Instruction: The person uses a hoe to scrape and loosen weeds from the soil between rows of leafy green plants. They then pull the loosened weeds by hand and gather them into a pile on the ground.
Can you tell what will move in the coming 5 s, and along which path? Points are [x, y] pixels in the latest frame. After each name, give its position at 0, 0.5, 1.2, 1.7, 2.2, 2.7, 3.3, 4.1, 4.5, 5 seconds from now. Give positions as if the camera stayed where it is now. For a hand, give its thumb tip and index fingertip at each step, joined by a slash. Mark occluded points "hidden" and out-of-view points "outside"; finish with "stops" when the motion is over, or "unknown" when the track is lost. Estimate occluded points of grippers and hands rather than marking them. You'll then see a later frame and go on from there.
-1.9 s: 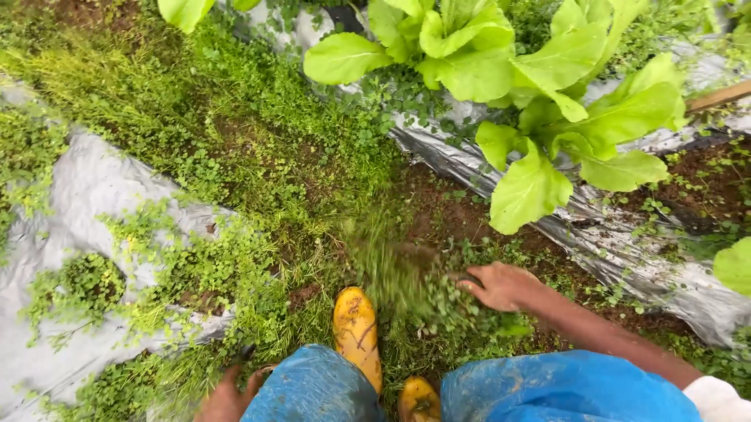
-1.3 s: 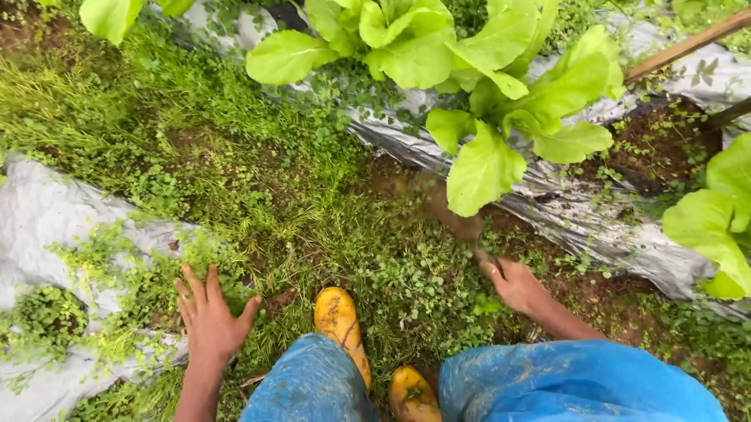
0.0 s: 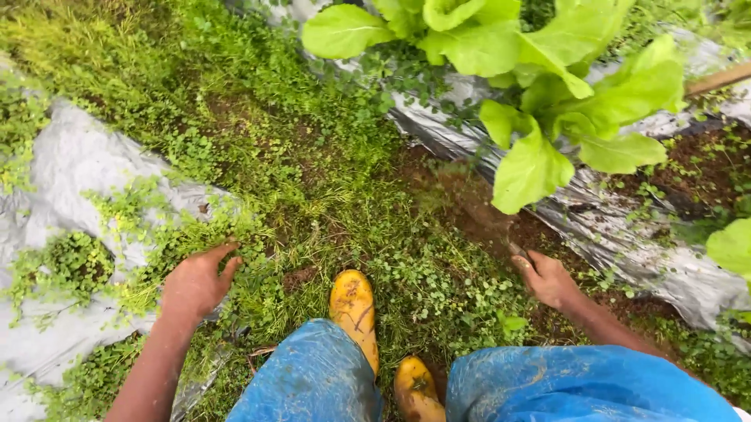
hand hoe with flat rectangular blade: [498, 232] [439, 200] [448, 200] [441, 195] [442, 190] [450, 191] [459, 202] [466, 211] [480, 190] [423, 187]
left hand: [237, 263]/[235, 249] [242, 284]/[238, 267] [249, 281]/[241, 263] [255, 283]/[241, 256] [259, 281]/[240, 253] [249, 278]/[240, 261] [246, 281]/[239, 270] [241, 280]/[235, 272] [223, 274]/[222, 264] [244, 274]/[234, 263]
right hand: [511, 257]/[520, 275] [469, 230]/[479, 240] [472, 237]/[479, 247] [468, 229]/[479, 215] [474, 230]/[480, 222] [471, 219]/[483, 208] [480, 241]/[489, 232] [491, 246]/[496, 237] [499, 214]/[520, 215] [448, 208]/[454, 209]

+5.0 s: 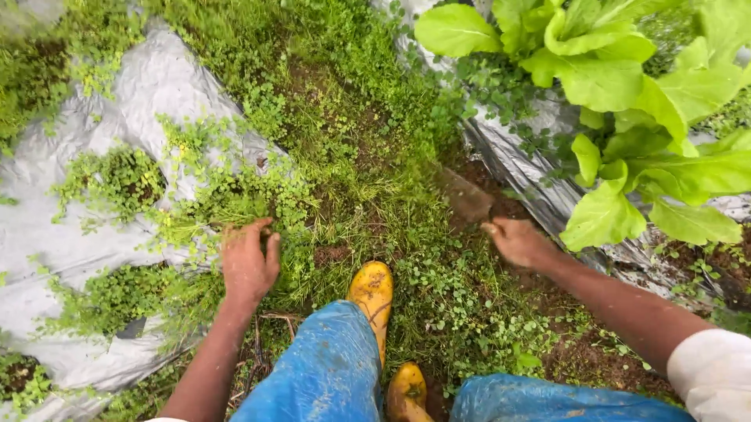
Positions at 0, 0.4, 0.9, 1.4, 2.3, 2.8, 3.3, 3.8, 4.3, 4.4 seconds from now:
hand hoe with flat rectangular blade: [469, 202] [472, 196] [463, 220] [468, 204] [421, 251] [417, 248] [467, 180] [466, 169] [461, 175] [456, 184]
left hand: [277, 234]/[270, 221] [324, 270]/[304, 253] [311, 271]/[313, 257] [319, 269]/[311, 252] [410, 271]/[407, 225] [377, 246]/[364, 202] [361, 252]/[343, 223] [346, 261]/[345, 251] [347, 266]/[345, 258] [346, 267]/[345, 259]
right hand: [490, 230]/[493, 232] [487, 232]/[492, 230] [486, 243]/[491, 242] [473, 242]/[482, 241] [438, 279]/[447, 289] [440, 283]/[447, 291] [482, 219]/[485, 212] [479, 201]/[487, 196] [466, 207]/[472, 208] [469, 213]/[475, 207]

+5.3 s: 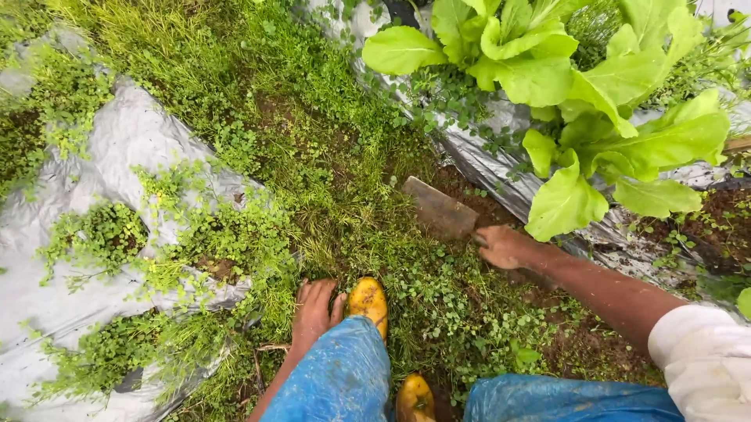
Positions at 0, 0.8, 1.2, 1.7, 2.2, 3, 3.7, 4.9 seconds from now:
hand hoe with flat rectangular blade: [452, 216] [433, 204] [444, 182] [450, 210] [472, 231] [425, 207] [413, 219] [464, 257]
left hand: [341, 298]/[334, 282] [342, 289]/[343, 277] [344, 270]/[346, 262] [368, 235]/[362, 216] [376, 249]/[368, 233] [361, 256]/[354, 260] [364, 277]/[357, 283] [384, 281]/[355, 236]
right hand: [482, 248]/[478, 241] [461, 232]/[464, 229] [466, 230]/[463, 228] [473, 238]/[482, 235] [515, 255]/[506, 274] [445, 230]/[457, 225] [446, 234]/[452, 230] [502, 268]/[498, 262]

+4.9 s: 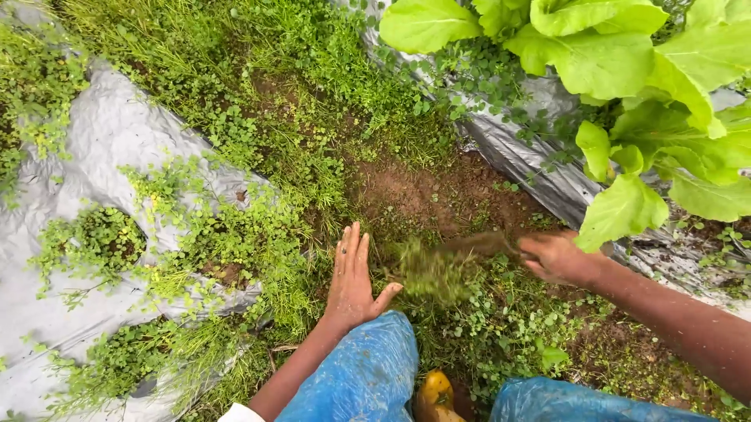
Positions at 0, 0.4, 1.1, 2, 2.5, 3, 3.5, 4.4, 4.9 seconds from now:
hand hoe with flat rectangular blade: [481, 245] [464, 205] [471, 218] [465, 148] [452, 129] [455, 159] [461, 161] [457, 155] [450, 154]
left hand: [400, 281]/[368, 233] [393, 289]/[392, 283] [385, 275]/[373, 248] [394, 275]/[377, 249] [393, 274]/[377, 248] [391, 275]/[376, 249] [388, 272]/[372, 247] [387, 272]/[370, 244] [385, 271]/[366, 241]
right hand: [522, 257]/[517, 250] [505, 241]/[508, 232] [512, 248]/[519, 250] [477, 192]/[482, 189] [465, 183]/[475, 172] [483, 206]/[490, 194] [479, 206]/[487, 206] [476, 204]/[478, 200] [468, 206]/[473, 197]

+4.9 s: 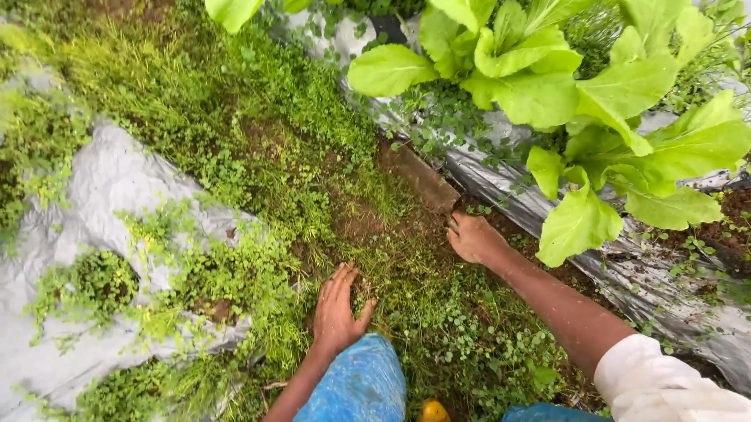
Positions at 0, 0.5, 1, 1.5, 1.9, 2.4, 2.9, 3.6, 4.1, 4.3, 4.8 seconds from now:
hand hoe with flat rectangular blade: [429, 185] [414, 199] [420, 195] [422, 186] [391, 198] [398, 191] [411, 197] [427, 216] [441, 196] [445, 195] [453, 204]
handful of green weeds: hidden hidden hidden hidden hidden hidden hidden hidden [333, 120] [333, 120] [338, 99]
left hand: [374, 301]/[355, 272] [370, 301]/[356, 275] [367, 302]/[357, 278] [367, 302]/[357, 279] [371, 309]/[360, 284] [367, 304]/[360, 284] [359, 301]/[358, 282] [356, 300]/[344, 277] [364, 247]/[328, 213] [370, 179]/[311, 143] [346, 117]/[332, 105]
right hand: [450, 232]/[455, 224] [439, 243]/[442, 237] [435, 241]/[439, 236] [435, 235]/[436, 238] [419, 236]/[424, 232] [415, 241]/[421, 239] [435, 246]/[441, 234] [461, 248]/[461, 240] [466, 242]/[474, 235] [468, 247]/[478, 242] [469, 251]/[481, 250]

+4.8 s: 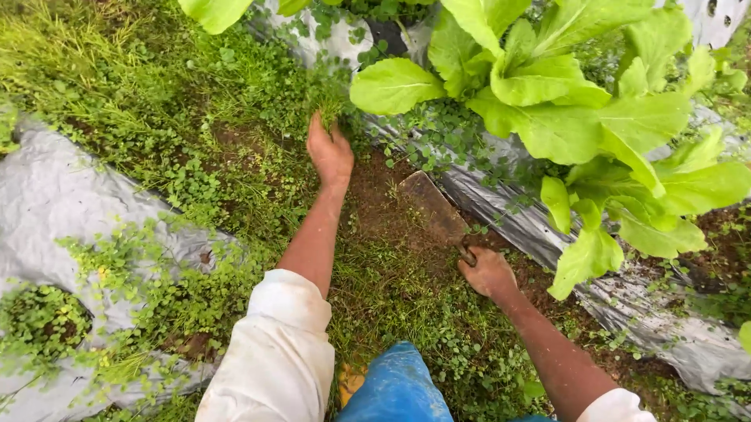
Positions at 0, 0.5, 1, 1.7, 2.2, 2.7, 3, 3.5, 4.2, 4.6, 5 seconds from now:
hand hoe with flat rectangular blade: [441, 215] [442, 213] [439, 209] [437, 213] [411, 188] [377, 197] [362, 212] [368, 207] [400, 240] [410, 227] [424, 213]
handful of green weeds: [327, 103] [335, 123] [347, 165] [360, 172] [310, 226] [297, 268] [301, 277] [313, 338] hidden hidden hidden
left hand: [334, 122]/[318, 107] [337, 144]/[334, 132] [359, 175]/[336, 162] [350, 183]/[354, 171] [311, 239]/[304, 228] [289, 267]/[291, 261] [299, 274]/[298, 276] [329, 362]/[328, 361] [350, 312]/[314, 270] [360, 310]/[338, 273] [356, 312]/[350, 291]
right hand: [458, 264]/[467, 261] [458, 262]/[468, 265] [458, 263]/[466, 258] [457, 261]/[465, 260] [430, 228]/[441, 224] [393, 248]/[403, 243] [391, 254]/[399, 251] [397, 257]/[403, 251] [439, 275]/[444, 262] [447, 276]/[453, 279] [448, 263]/[453, 263]

